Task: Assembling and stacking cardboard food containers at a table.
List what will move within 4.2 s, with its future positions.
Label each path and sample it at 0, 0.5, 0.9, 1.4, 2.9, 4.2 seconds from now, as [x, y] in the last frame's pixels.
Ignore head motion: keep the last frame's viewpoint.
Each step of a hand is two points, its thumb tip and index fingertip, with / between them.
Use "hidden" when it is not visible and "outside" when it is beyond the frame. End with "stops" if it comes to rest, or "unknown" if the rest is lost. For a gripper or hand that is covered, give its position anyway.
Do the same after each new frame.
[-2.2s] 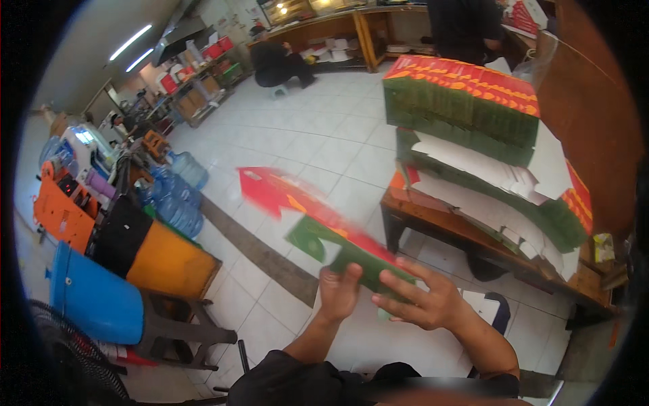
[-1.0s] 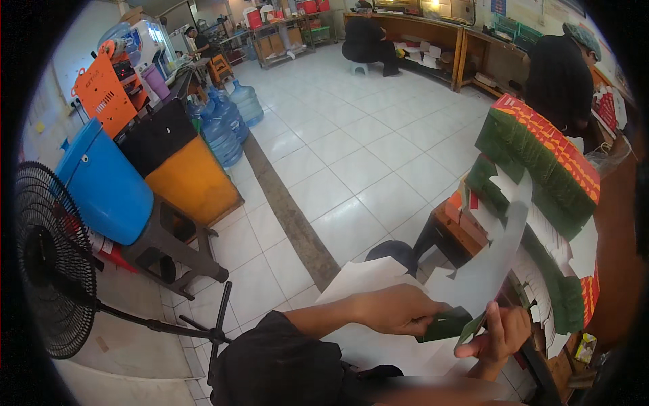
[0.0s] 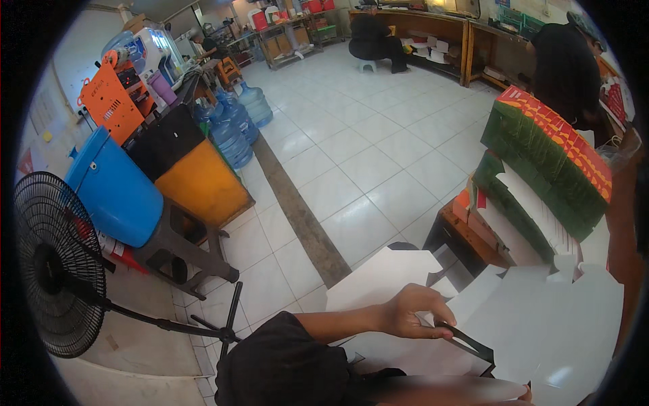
red and green cardboard food box: [537, 330] [516, 316] [482, 301] [500, 304] [495, 302] [459, 282]
left hand: [445, 337]/[448, 322] [440, 341]/[439, 337] [432, 347]/[434, 343] [429, 343]/[426, 339] [430, 343]/[430, 340] [408, 334]/[409, 331]
right hand: [487, 381]/[523, 358] [469, 359]/[489, 348] [446, 355]/[456, 344] [461, 355]/[467, 348] [455, 349]/[457, 345] [426, 336]/[431, 328]

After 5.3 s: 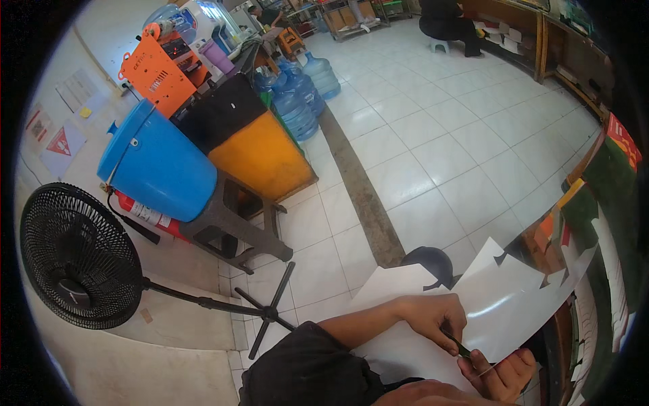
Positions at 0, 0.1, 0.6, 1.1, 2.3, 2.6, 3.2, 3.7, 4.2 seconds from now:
red and green cardboard food box: [507, 304] [507, 303] [506, 304] [506, 306] [520, 313] [533, 324] [521, 314] [526, 312] [524, 321]
left hand: [451, 353]/[450, 349] [452, 353]/[450, 349] [453, 353]/[453, 350] [451, 354]/[455, 351] [465, 352]/[472, 333] [469, 333]/[475, 315] [483, 337]/[490, 322] [474, 365]/[499, 352] [473, 361]/[470, 319]
right hand: [475, 361]/[482, 361] [476, 361]/[483, 361] [479, 360]/[488, 355] [467, 366]/[476, 350] [476, 362]/[507, 363] [489, 364]/[522, 370] [477, 361]/[506, 364] [476, 362]/[503, 365] [520, 368]/[532, 357]

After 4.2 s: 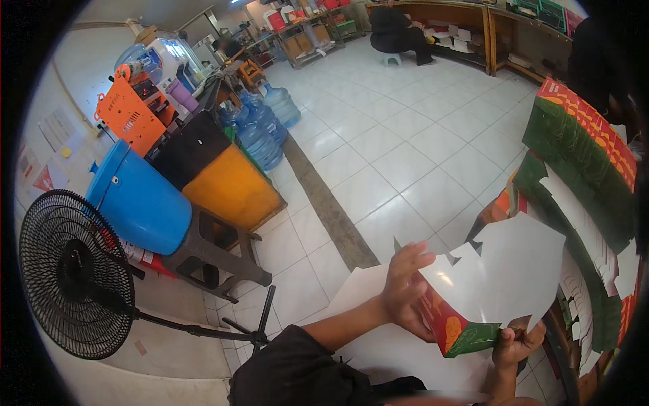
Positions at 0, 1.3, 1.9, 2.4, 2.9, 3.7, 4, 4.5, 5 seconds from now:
red and green cardboard food box: [487, 289] [475, 262] [462, 256] [429, 272] [456, 274] [456, 257] [491, 255] [456, 262] [480, 274]
left hand: [445, 338]/[415, 289] [455, 316]/[466, 306] [420, 292]/[342, 219] [408, 324]/[414, 306] [436, 346]/[448, 332] [423, 325]/[468, 281] [432, 300]/[435, 285] [409, 301]/[411, 283] [447, 313]/[450, 303]
right hand: [499, 336]/[514, 325] [463, 320]/[472, 297] [480, 315]/[524, 288] [473, 316]/[522, 255] [427, 364]/[443, 360] [440, 325]/[446, 310] [459, 312]/[467, 309] [465, 333]/[478, 329] [461, 328]/[477, 332]

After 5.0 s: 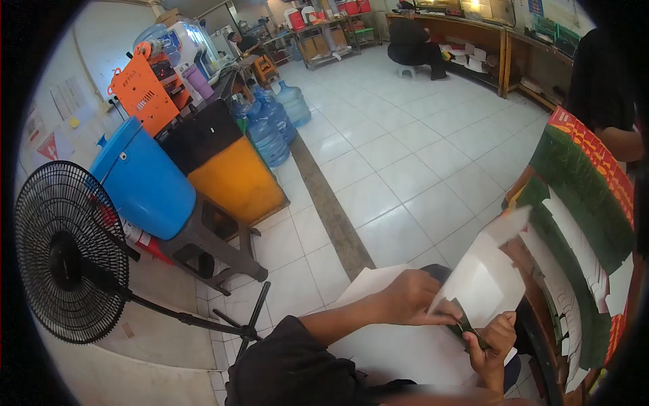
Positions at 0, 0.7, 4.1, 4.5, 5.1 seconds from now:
red and green cardboard food box: [482, 284] [479, 284] [461, 265] [461, 265] [568, 319]
left hand: [448, 319]/[453, 309] [448, 312]/[454, 304] [452, 310]/[444, 274] [448, 304]/[432, 268] [471, 314]/[487, 240]
right hand: [460, 334]/[474, 339] [450, 332]/[458, 331] unknown

